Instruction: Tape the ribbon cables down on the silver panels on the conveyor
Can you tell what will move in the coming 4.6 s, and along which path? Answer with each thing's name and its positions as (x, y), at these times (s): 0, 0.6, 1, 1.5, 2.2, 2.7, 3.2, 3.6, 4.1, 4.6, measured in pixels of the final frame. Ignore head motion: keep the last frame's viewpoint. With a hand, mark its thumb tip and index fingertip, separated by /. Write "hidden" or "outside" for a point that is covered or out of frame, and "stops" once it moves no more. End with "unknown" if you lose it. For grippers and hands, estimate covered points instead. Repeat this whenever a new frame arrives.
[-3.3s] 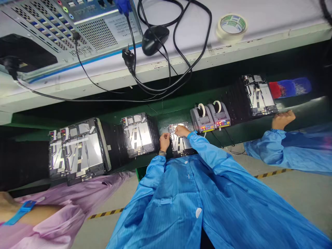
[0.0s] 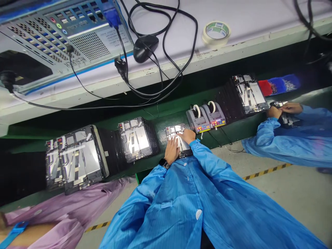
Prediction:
silver panel with ribbon cables: (178, 140) (177, 141) (172, 141) (132, 139) stops
long white tape strip: hidden hidden hidden (200, 136) (202, 135) (194, 139) (171, 136) stops
left hand: (178, 147)/(179, 138) (176, 148)/(168, 139) (170, 153)/(158, 143) (129, 142)/(118, 139) (175, 144)/(177, 144) (168, 143)/(167, 141) (167, 139)/(169, 139) (168, 137)/(168, 138) stops
right hand: (177, 134)/(184, 133) (186, 145)/(187, 139) (184, 145)/(183, 136) (144, 143)/(143, 134) (203, 134)/(204, 133) (195, 139)/(196, 142) (174, 135)/(174, 136) (173, 136)/(174, 136) (174, 136)/(174, 137) (177, 135)/(178, 136)

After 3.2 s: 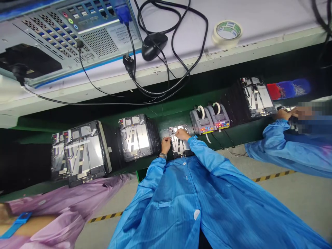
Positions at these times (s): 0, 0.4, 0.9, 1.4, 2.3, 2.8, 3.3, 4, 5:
left hand: (169, 139)/(171, 138) (170, 137)/(171, 138) (171, 137)/(171, 138) (172, 137)/(170, 137) (182, 149)/(183, 141) (181, 149)/(184, 141) (182, 150)/(184, 141) (181, 150)/(184, 142) (176, 145)/(176, 138)
right hand: (176, 135)/(177, 136) (176, 136)/(176, 136) (176, 136)/(177, 137) (179, 135)/(180, 136) (182, 135)/(182, 135) (182, 135)/(182, 135) (182, 135)/(182, 135) (176, 135)/(182, 135) (220, 130)/(220, 132)

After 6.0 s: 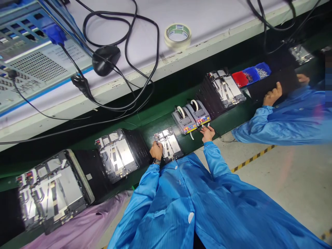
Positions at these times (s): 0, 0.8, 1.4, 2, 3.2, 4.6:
short white tape strip: (209, 125) (215, 131) (191, 135) (190, 135) hidden hidden
short white tape strip: (202, 127) (206, 133) (179, 140) (177, 138) (180, 135) (173, 133)
left hand: (159, 143)/(157, 142) (165, 138)/(160, 133) (170, 133)/(166, 128) (173, 132)/(168, 128) (173, 134)/(169, 132) (170, 133)/(169, 130)
right hand: (204, 126)/(209, 127) (206, 134)/(214, 133) (181, 141)/(184, 136) (180, 139)/(182, 134) (181, 138)/(183, 132) (176, 136)/(175, 131)

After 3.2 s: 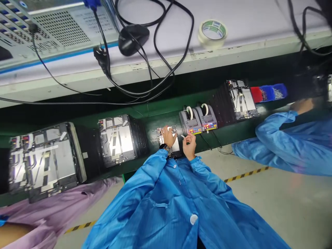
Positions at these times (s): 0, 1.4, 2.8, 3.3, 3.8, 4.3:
short white tape strip: (183, 136) (176, 132) (170, 129) (170, 128) (170, 129) hidden
right hand: (184, 139)/(187, 134) (178, 136)/(179, 131) (176, 130)/(177, 123) (176, 131)/(176, 122) (178, 131)/(177, 123) (177, 132)/(173, 121)

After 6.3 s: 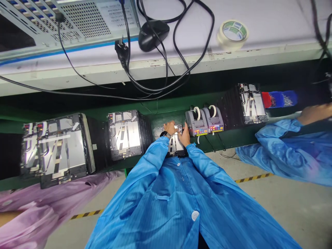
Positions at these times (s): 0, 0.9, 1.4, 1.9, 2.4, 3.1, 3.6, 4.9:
left hand: (178, 129)/(176, 124) (161, 138)/(159, 134) (163, 136)/(162, 131) (164, 133)/(164, 132) (165, 131)/(163, 132) (166, 131)/(163, 132) (165, 133)/(162, 129) (165, 132)/(166, 130)
right hand: (181, 132)/(186, 122) (174, 135)/(173, 124) (170, 134)/(166, 126) (168, 131)/(163, 125) (168, 131)/(162, 125) (168, 137)/(167, 132) (167, 137)/(166, 133) (169, 136)/(167, 136)

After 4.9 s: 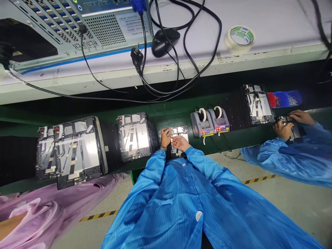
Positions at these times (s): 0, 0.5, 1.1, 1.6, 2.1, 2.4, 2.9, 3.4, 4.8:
silver panel with ribbon cables: (178, 142) (178, 142) (178, 142) (178, 142) (175, 145) (137, 137) (132, 134) stops
right hand: (175, 138)/(173, 137) (177, 138)/(171, 133) (177, 137)/(173, 135) (188, 147)/(188, 142) (185, 154)/(186, 144) (151, 150)/(155, 140) (151, 144)/(152, 139) (221, 137)/(221, 138) (220, 135)/(224, 137)

